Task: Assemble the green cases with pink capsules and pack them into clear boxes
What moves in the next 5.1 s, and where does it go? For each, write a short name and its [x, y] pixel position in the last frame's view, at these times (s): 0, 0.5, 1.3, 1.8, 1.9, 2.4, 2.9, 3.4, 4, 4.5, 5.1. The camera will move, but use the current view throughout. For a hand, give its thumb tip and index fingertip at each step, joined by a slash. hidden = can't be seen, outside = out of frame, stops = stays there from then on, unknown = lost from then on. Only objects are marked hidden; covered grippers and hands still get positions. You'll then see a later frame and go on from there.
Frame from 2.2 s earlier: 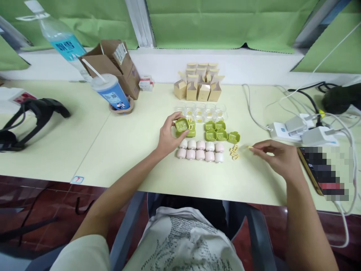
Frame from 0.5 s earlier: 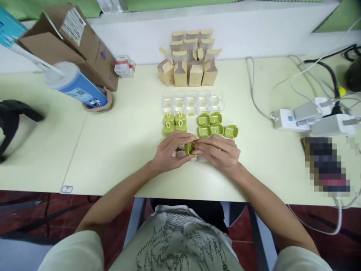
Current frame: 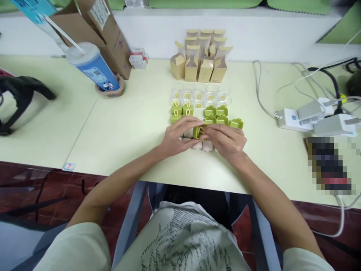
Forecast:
green plastic case: [198, 132] [194, 133] [195, 133] [193, 134] [193, 134] [196, 136] [210, 132] [207, 138] [201, 138] [207, 140] [214, 121]
small yellow loop: [201, 130] [197, 131] hidden hidden hidden hidden [201, 127] [199, 133] [194, 132] [199, 134] hidden
left hand: [204, 142]/[206, 124] [200, 143]/[203, 124] [201, 142]/[204, 126] [199, 140]/[203, 127] [200, 140]/[203, 127] [201, 144]/[205, 128] [198, 138]/[199, 126] [198, 135]/[195, 138] [193, 128]/[188, 133] [197, 133]/[192, 136] [178, 114]/[176, 119]
right hand: [202, 134]/[202, 133] [202, 135]/[196, 134] [203, 138]/[195, 138] [201, 136]/[196, 138] [201, 136]/[194, 137] [201, 134]/[202, 130] [203, 130]/[206, 125] [196, 136]/[201, 131] [197, 138]/[199, 129] [197, 141]/[202, 133] [210, 123]/[212, 114]

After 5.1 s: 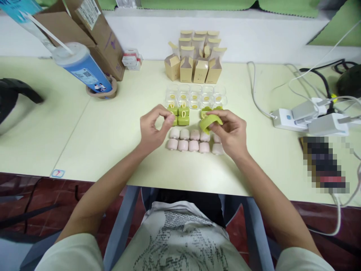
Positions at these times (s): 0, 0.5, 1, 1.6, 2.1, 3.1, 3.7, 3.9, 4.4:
green plastic case: [210, 123] [204, 100] [193, 111] [192, 111] [195, 112] stops
small yellow loop: hidden hidden hidden hidden hidden [239, 134] [245, 134] [245, 133] [246, 119]
left hand: [173, 116]/[171, 121] [165, 99]/[161, 105] [168, 107]/[166, 109] [167, 109]/[167, 108] [167, 107]/[166, 106] [166, 105]/[163, 102] stops
right hand: [206, 124]/[208, 115] [205, 108]/[202, 102] [204, 109]/[196, 115] [202, 109]/[193, 108] [231, 112]/[233, 108] [240, 134]/[244, 132] [246, 135]/[247, 133] unknown

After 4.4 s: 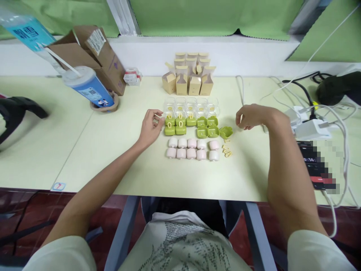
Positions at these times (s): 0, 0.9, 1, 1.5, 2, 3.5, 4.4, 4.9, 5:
green plastic case: [226, 132] [220, 117] [210, 115] [206, 90] [196, 96] [199, 104] [199, 102] stops
small yellow loop: [237, 126] [225, 110] [215, 109] [232, 78] [198, 99] hidden [211, 99] [206, 93] [203, 98]
left hand: [166, 117]/[162, 114] [171, 122]/[168, 112] [187, 129]/[183, 104] [215, 104]/[207, 65] [207, 111]/[205, 70] [212, 118]/[206, 72] [212, 116]/[206, 79] [213, 117]/[206, 73] [212, 117]/[205, 72]
right hand: [243, 129]/[238, 127] [229, 112]/[226, 112] [219, 109]/[219, 107] [231, 81]/[223, 79] [207, 106]/[194, 111] [205, 102]/[196, 105] [204, 100]/[207, 97] [208, 99]/[201, 104] [207, 101]/[200, 109]

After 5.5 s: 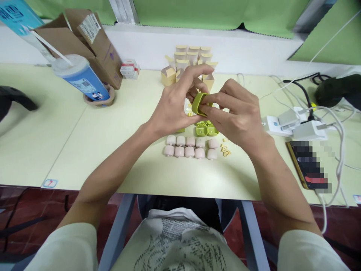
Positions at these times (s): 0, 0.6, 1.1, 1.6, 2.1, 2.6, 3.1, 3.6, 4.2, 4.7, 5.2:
green plastic case: [200, 104] [203, 96] [207, 102] [218, 90] [213, 100] [220, 101] [200, 106] [189, 125] stops
small yellow loop: [204, 96] [204, 96] [204, 95] [205, 93] [204, 102] [206, 101] [189, 100] hidden hidden hidden [191, 122]
left hand: [214, 119]/[213, 73] [216, 113]/[207, 63] [220, 121]/[216, 73] [211, 80]/[200, 96] [219, 95]/[198, 108] [218, 91]/[196, 106] [196, 101]/[191, 104] [173, 126]/[175, 121] [173, 126]/[175, 126] [176, 127]/[175, 126] [178, 130]/[179, 120]
right hand: [202, 107]/[197, 113] [211, 94]/[212, 77] [199, 103]/[203, 97] [209, 92]/[213, 81] [205, 101]/[203, 92] [206, 105]/[203, 93] [199, 108]/[197, 98] [198, 125]/[192, 127] [192, 128]/[189, 132] [195, 127]/[188, 121] [192, 130]/[190, 118]

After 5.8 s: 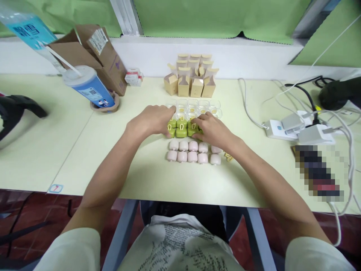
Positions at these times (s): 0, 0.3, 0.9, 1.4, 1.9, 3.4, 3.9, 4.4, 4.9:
green plastic case: [203, 125] [203, 125] [203, 125] [203, 125] [203, 125] [208, 124] [214, 124] [220, 118] [228, 110]
green plastic case: [205, 135] [205, 135] [205, 135] [205, 135] [205, 135] [205, 135] [205, 135] [235, 145] [237, 148]
small yellow loop: hidden hidden hidden hidden hidden hidden [239, 128] [251, 118] [245, 90]
left hand: [169, 133]/[173, 116] [172, 135]/[174, 118] [167, 136]/[171, 118] [165, 135]/[170, 121] [170, 104]/[170, 93] [203, 127]/[210, 124] [211, 122]/[218, 122] [236, 131]/[245, 135] [224, 106]/[219, 98]
right hand: [195, 134]/[193, 124] [195, 135]/[193, 125] [194, 134]/[193, 124] [195, 134]/[194, 124] [226, 107]/[224, 99] [236, 140]/[233, 139] [245, 129]/[238, 128] [256, 117]/[254, 116] [240, 93]/[244, 88]

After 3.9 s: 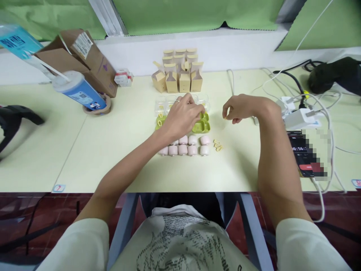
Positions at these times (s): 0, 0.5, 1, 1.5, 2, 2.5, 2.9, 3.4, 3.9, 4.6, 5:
green plastic case: [199, 117] [200, 111] [203, 103] [183, 95] [183, 101] [183, 102] [184, 105] [183, 105] [185, 98] [190, 97] [190, 99]
green plastic case: [197, 127] [224, 136] stops
small yellow loop: [226, 119] [235, 108] [219, 81] [194, 85] [184, 101] hidden hidden hidden hidden [182, 106] [178, 105]
left hand: [197, 116]/[204, 115] [223, 122]/[231, 125] [202, 99]/[200, 92] [185, 92]/[185, 91] [194, 113]/[190, 86] [191, 113]/[189, 85] [194, 116]/[191, 86] [192, 113]/[188, 84] [193, 111]/[183, 79] [186, 88]/[183, 104] [188, 91]/[179, 104]
right hand: [231, 120]/[225, 120] [240, 108]/[237, 106] [214, 86]/[217, 80] [192, 93]/[195, 82] [187, 100]/[184, 108] [186, 105]/[179, 110] [188, 106]/[187, 114] [185, 106]/[182, 114] [183, 101]/[180, 94] [184, 100]/[187, 93] [183, 103]/[179, 95]

